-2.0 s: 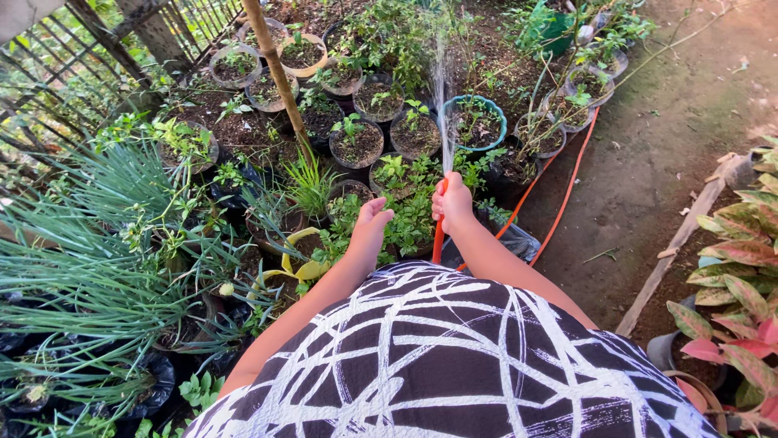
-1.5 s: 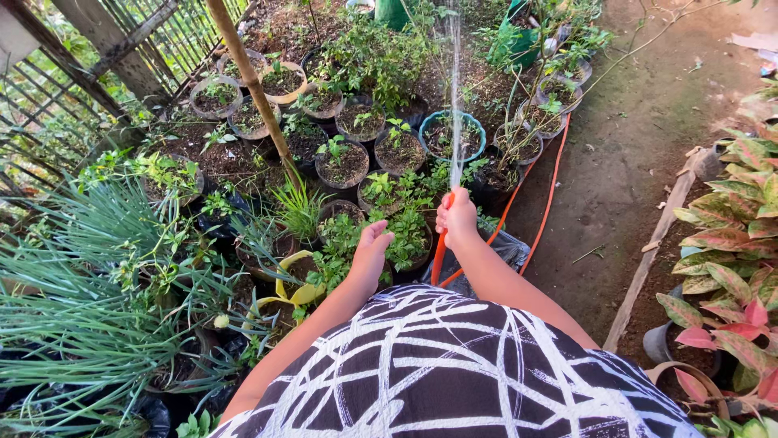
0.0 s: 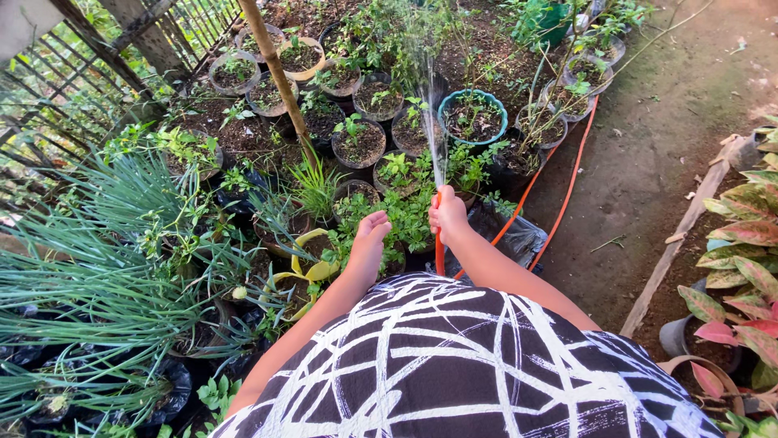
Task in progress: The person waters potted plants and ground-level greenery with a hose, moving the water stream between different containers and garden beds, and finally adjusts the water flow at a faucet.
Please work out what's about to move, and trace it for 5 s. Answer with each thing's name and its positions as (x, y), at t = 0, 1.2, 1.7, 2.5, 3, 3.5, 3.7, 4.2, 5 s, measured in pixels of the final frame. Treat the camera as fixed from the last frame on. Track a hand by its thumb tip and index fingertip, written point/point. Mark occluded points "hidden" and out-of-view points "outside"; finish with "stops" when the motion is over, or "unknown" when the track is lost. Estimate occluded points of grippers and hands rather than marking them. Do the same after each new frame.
orange garden hose: (439, 246) (431, 251) (423, 265) (438, 303) (525, 352) (555, 396) (564, 403) (568, 400) (512, 365)
left hand: (387, 225)/(384, 214) (380, 227)/(377, 214) (370, 239)/(369, 225) (388, 262)/(390, 248) (480, 314)/(471, 298) (502, 372)/(491, 353) (507, 382)/(495, 363) (501, 388)/(489, 369) (430, 348)/(421, 334)
right hand: (440, 187)/(436, 205) (419, 199)/(419, 216) (416, 211)/(415, 228) (426, 251)/(427, 269) (514, 296)/(515, 314) (530, 337)/(534, 356) (539, 342)/(543, 361) (554, 341)/(556, 359) (495, 308)/(498, 325)

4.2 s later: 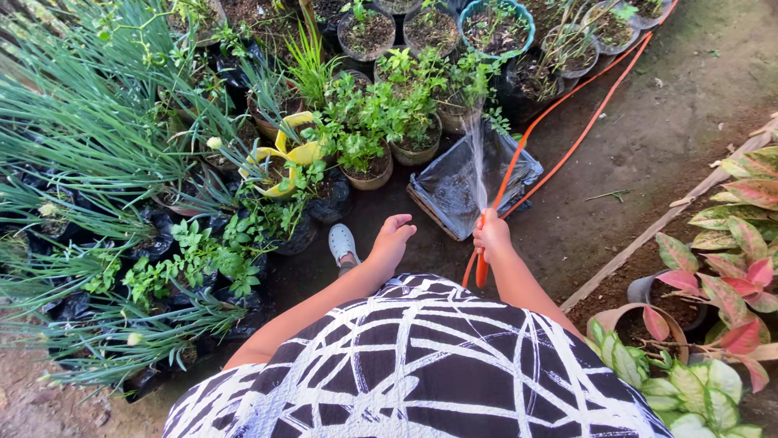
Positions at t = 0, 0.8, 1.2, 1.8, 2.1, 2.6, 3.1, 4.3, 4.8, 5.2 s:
orange garden hose: (481, 264) (436, 222) (400, 189) (392, 175) (405, 176) (446, 197) (437, 188) (434, 194) (463, 238) (478, 244)
left hand: (413, 228)/(411, 216) (354, 180)/(352, 172) (329, 146)/(329, 140) (342, 128)/(342, 123) (354, 127)/(354, 120) (365, 129)/(365, 121) (365, 129)/(365, 121) (379, 138)/(383, 131) (414, 158)/(418, 151) (426, 164)/(429, 158)
right hand: (484, 210)/(481, 226) (434, 168)/(432, 183) (391, 136)/(391, 151) (372, 125)/(374, 141) (390, 120)/(390, 137) (439, 143)/(440, 159) (450, 133)/(446, 147) (453, 139)/(444, 154) (482, 188)/(473, 201) (505, 197)/(495, 207)

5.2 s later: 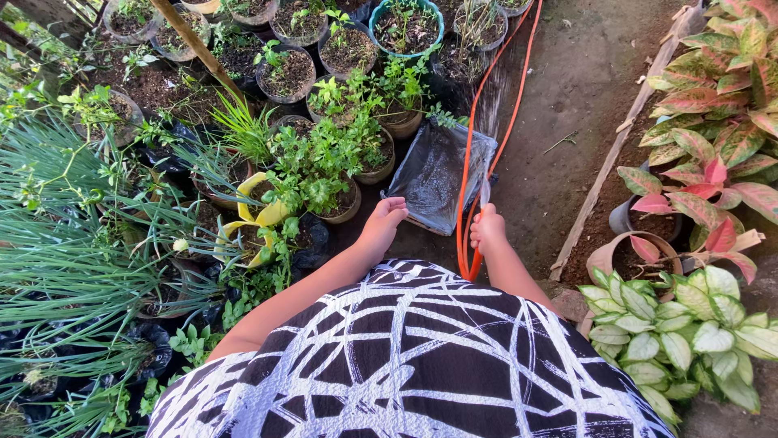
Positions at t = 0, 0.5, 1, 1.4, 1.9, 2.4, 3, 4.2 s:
orange garden hose: (477, 259) (460, 255) (451, 254) (457, 257) (461, 260) (461, 263) (464, 262) (452, 305)
left hand: (404, 211)/(404, 201) (397, 211)/(397, 202) (383, 207)/(383, 198) (385, 206)/(385, 197) (388, 208)/(388, 198) (386, 210)/(386, 199) (391, 225)/(389, 213) (321, 345)/(305, 329)
right hand: (484, 206)/(479, 220) (461, 205)/(459, 219) (434, 208)/(435, 221) (438, 210)/(440, 224) (453, 216)/(456, 230) (448, 226)/(454, 240) (435, 221)/(442, 235) (364, 315)/(381, 327)

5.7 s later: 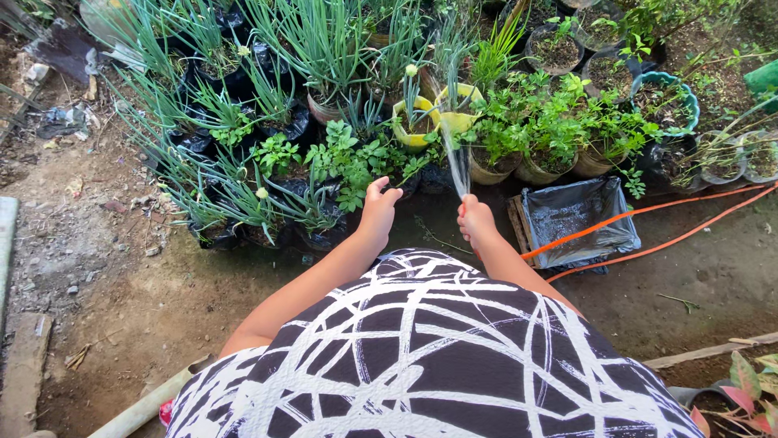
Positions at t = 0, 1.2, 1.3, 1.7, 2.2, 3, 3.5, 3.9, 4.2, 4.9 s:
orange garden hose: (464, 215) (482, 241) (482, 242) (481, 240) (460, 213) (437, 214) (438, 204) (443, 202) (443, 208) (447, 208)
right hand: (464, 198)/(463, 214) (478, 190)/(476, 204) (476, 192)/(474, 204) (472, 190)/(470, 204) (456, 196)/(459, 211) (431, 200)/(440, 215) (435, 192)/(442, 208) (440, 189)/(446, 205) (440, 195)/(446, 211) (445, 197)/(449, 211)

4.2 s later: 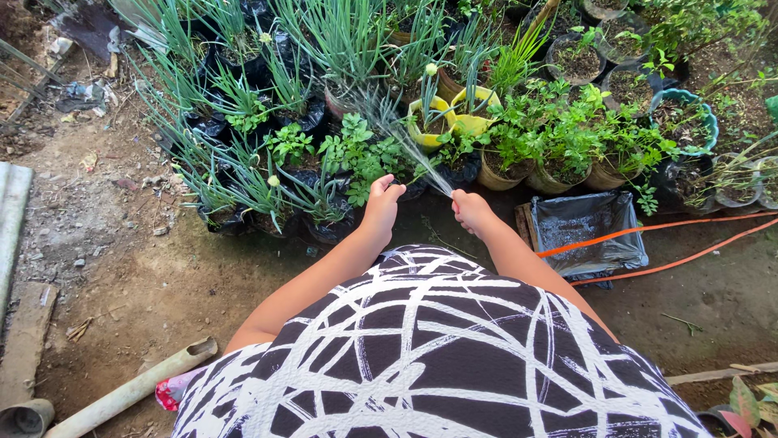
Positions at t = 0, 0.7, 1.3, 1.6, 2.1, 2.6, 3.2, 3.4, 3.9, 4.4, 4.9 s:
orange garden hose: (456, 207) (459, 207) (475, 215) (494, 229) (518, 254) (529, 257) (573, 290) (584, 286) (594, 269) (600, 265) (606, 264)
left hand: (401, 187)/(391, 176) (400, 188)/(390, 178) (418, 191)/(411, 181) (446, 198)/(440, 189) (477, 208)/(472, 200) (490, 209)/(483, 201) (527, 209)/(520, 201) (536, 208)/(528, 200) (545, 200)/(536, 192) (548, 192)/(539, 184) (555, 185)/(547, 177)
right hand: (453, 194)/(459, 210) (459, 196)/(462, 211) (475, 201)/(476, 216) (495, 217)/(494, 231) (518, 241)/(516, 255) (531, 243)/(529, 257) (583, 243)/(578, 255) (604, 239)/(595, 251) (611, 221)/(604, 233) (617, 215)/(610, 227) (625, 214)/(618, 227)

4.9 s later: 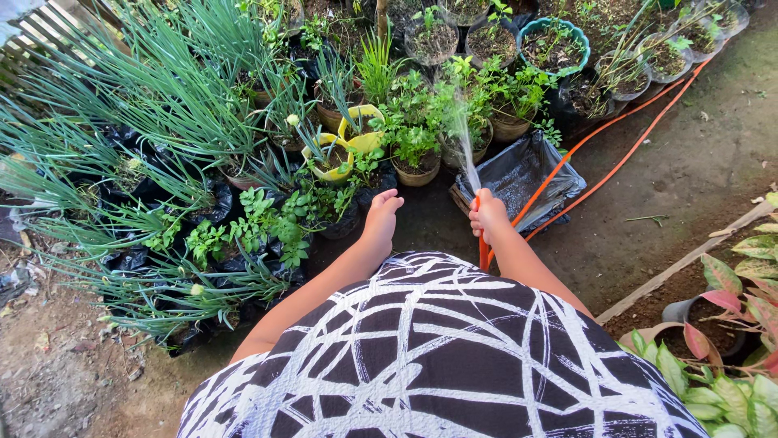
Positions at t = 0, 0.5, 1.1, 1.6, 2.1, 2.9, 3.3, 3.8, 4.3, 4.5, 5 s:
orange garden hose: (483, 245) (473, 237) (457, 234) (437, 233) (425, 238) (333, 240) (289, 253) (314, 252) (359, 239) (385, 235) (433, 237)
left hand: (400, 200)/(397, 191) (390, 198)/(388, 190) (374, 203)/(371, 194) (362, 211)/(360, 204) (352, 221)/(350, 215) (293, 241)/(291, 235) (252, 257)/(250, 250) (238, 253)/(236, 246) (279, 228)/(278, 221) (303, 218)/(303, 211) (360, 206)/(359, 200)
right hand: (478, 192)/(477, 207) (465, 185)/(465, 201) (443, 183)/(445, 199) (411, 188)/(418, 204) (393, 196)/(401, 212) (320, 227)/(334, 239) (276, 240)/(291, 252) (270, 228)/(282, 238) (329, 201)/(336, 215) (361, 192)/(366, 206) (421, 191)/(422, 205)

